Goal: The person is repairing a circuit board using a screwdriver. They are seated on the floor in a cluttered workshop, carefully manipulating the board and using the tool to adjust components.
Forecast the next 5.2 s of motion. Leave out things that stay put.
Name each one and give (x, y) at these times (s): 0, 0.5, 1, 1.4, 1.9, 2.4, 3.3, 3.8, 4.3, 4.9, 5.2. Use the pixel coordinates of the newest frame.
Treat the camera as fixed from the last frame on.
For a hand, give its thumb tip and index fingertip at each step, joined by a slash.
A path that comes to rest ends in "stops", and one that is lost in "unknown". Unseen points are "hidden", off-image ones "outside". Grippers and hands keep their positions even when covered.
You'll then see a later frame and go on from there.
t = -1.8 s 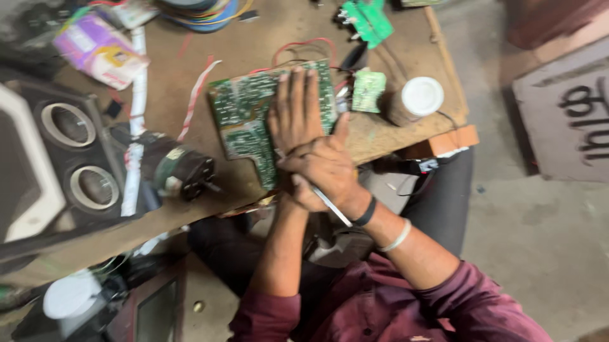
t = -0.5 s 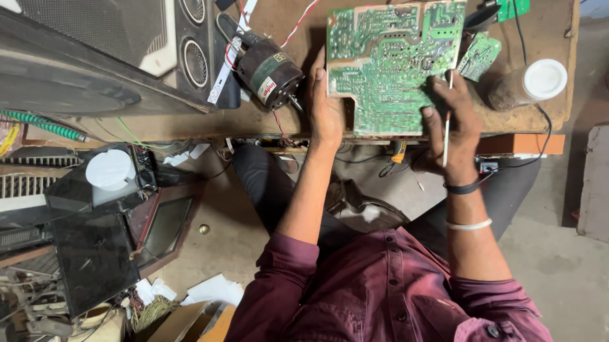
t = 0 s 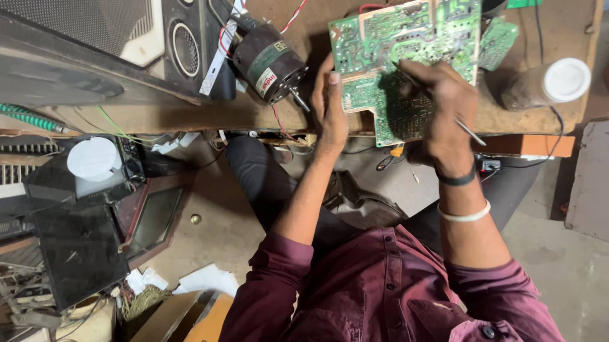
large green circuit board: (409, 63) (419, 59) (423, 61) (423, 58) (422, 60) (426, 60) (425, 56) (423, 58) (426, 60) stops
thin metal screwdriver: (445, 108) (419, 121) (405, 119) (403, 118) (401, 120) (404, 120) (404, 117) (417, 126) (413, 119) stops
left hand: (338, 76)/(340, 50) (358, 85)/(341, 47) (350, 88)/(343, 47) (350, 87)/(344, 47) (351, 88)/(344, 48) (352, 87)/(345, 51) (352, 85)/(343, 53) (356, 85)/(347, 56) stops
right hand: (450, 85)/(412, 65) (390, 100)/(388, 93) (386, 98)/(380, 90) (385, 100)/(378, 93) (386, 102)/(379, 97) (384, 100)/(380, 96) (377, 100)/(386, 99) (387, 106)/(393, 105) (388, 100)/(390, 100) stops

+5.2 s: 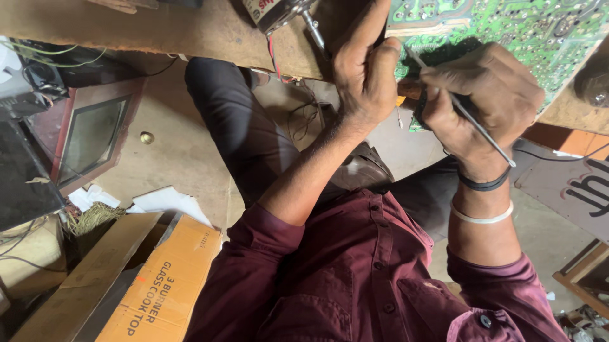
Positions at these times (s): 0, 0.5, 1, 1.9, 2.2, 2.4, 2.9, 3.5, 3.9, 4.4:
large green circuit board: (497, 21) (492, 30) (490, 33) (447, 34) (444, 34) (450, 35) (454, 33) (439, 36) (448, 38) (491, 25)
thin metal screwdriver: (462, 108) (460, 108) (456, 104) (467, 96) (471, 93) (464, 100) (459, 97) (461, 92) (462, 101) (469, 99)
left hand: (387, 39)/outside (386, 39)/(391, 12) (386, 35)/(393, 28) (386, 38)/(394, 25) (386, 38)/(395, 32) (386, 37)/(394, 35) (382, 34)/(389, 33) (380, 35)/(386, 36) (381, 39)/(387, 35) (379, 39)/outside
right hand: (435, 70)/(436, 72) (433, 74)/(436, 76) (435, 70)/(437, 70) (426, 79)/(435, 59) (436, 72)/(443, 54) (428, 75)/(439, 60) (430, 77)/(437, 58) (429, 77)/(434, 58) (429, 80)/(431, 59) (432, 73)/(440, 55)

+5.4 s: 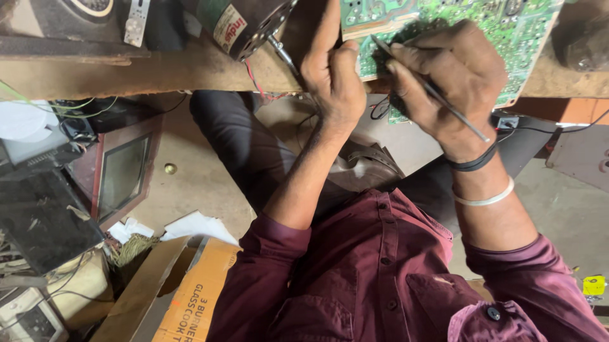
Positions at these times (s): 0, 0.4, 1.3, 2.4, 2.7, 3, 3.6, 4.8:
large green circuit board: (453, 13) (455, 15) (456, 18) (457, 14) (456, 18) (450, 16) (453, 18) (441, 26)
thin metal screwdriver: (431, 90) (434, 94) (427, 98) (434, 89) (434, 97) (455, 88) (468, 84) (450, 91)
left hand: (350, 46)/(339, 1) (352, 46)/(341, 1) (353, 45)/(345, 2) (355, 44)/(347, 5) (353, 45)/(347, 5) (359, 40)/(341, 1) (363, 45)/(344, 2) (361, 59)/outside
right hand: (390, 68)/(401, 52) (387, 74)/(399, 57) (389, 75)/(400, 62) (400, 69)/(405, 55) (398, 72)/(403, 59) (416, 59)/(427, 49) (430, 54)/(439, 49) (428, 85)/(438, 71)

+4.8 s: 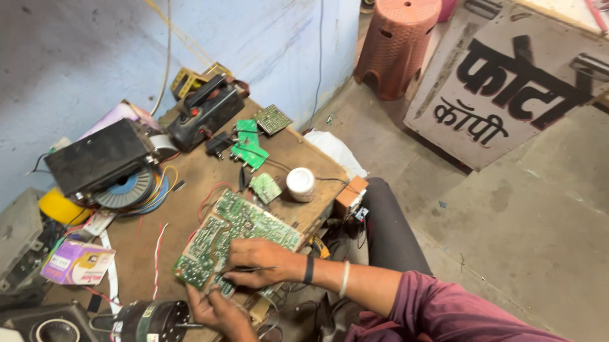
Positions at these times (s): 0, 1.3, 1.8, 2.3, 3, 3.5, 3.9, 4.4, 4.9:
large green circuit board: (238, 237) (242, 240) (228, 250) stops
thin metal screwdriver: (244, 270) (250, 277) (242, 282) (232, 286) stops
left hand: (216, 287)/(192, 268) (225, 258)/(204, 241) (212, 283)/(192, 269) (204, 300)/(184, 279) (203, 298)/(177, 281) (204, 295)/(180, 281) (204, 294)/(178, 281) (207, 292)/(183, 281) (203, 291)/(197, 280)
right hand: (230, 280)/(229, 272) (240, 285)/(238, 277) (227, 289)/(227, 282) (212, 296)/(207, 290) (213, 299)/(211, 291) (211, 300)/(210, 293) (213, 298)/(212, 293) stops

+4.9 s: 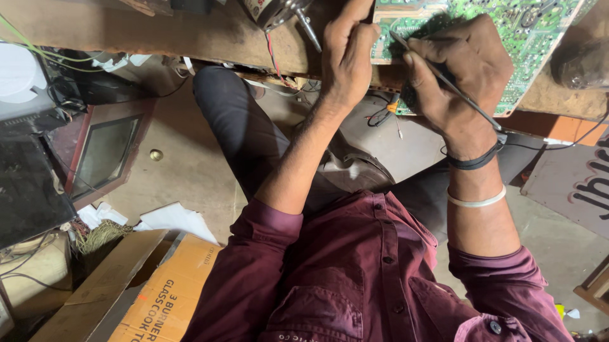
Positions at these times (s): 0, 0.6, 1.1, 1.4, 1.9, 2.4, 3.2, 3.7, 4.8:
left hand: (371, 25)/(384, 2) (370, 24)/(383, 5) (378, 22)/outside (386, 25)/outside (389, 24)/outside (389, 23)/outside (389, 22)/outside (386, 28)/outside (384, 24)/outside
right hand: (409, 59)/(419, 49) (412, 57)/(421, 48) (420, 54)/(428, 44) (420, 48)/(431, 41) (417, 47)/(428, 40) (415, 49)/(429, 41) (420, 45)/(430, 38) (410, 50)/(426, 47) (411, 43)/(425, 38)

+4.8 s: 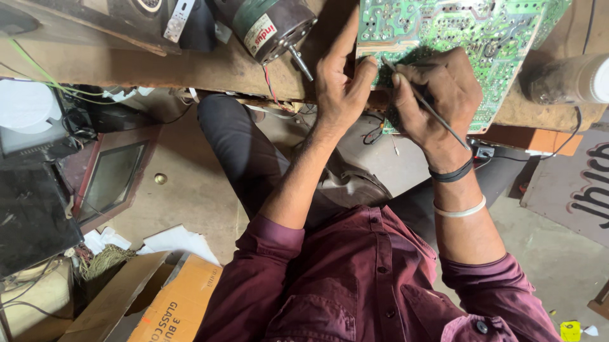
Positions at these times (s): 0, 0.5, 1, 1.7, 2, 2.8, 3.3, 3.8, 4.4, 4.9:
large green circuit board: (451, 40) (453, 37) (452, 38) (450, 39) (450, 40) (446, 40) (447, 40) (448, 43) (431, 53) (416, 73)
thin metal screwdriver: (425, 104) (429, 103) (426, 102) (427, 101) (427, 102) (429, 102) (429, 104) (430, 104) (426, 115) (422, 124)
left hand: (372, 57)/(359, 8) (373, 56)/(360, 11) (372, 56)/(360, 10) (372, 57)/(358, 12) (371, 57)/(359, 12) (370, 58)/(359, 13) (368, 60)/(358, 10) (371, 61)/(360, 13) (360, 73)/(350, 34) (361, 90)/(362, 39)
right hand: (396, 74)/(407, 70) (395, 73)/(409, 71) (395, 75)/(409, 72) (395, 73)/(408, 70) (396, 73)/(407, 67) (398, 72)/(409, 64) (397, 77)/(408, 69) (397, 79)/(409, 70) (387, 97)/(398, 91) (408, 115)/(423, 117)

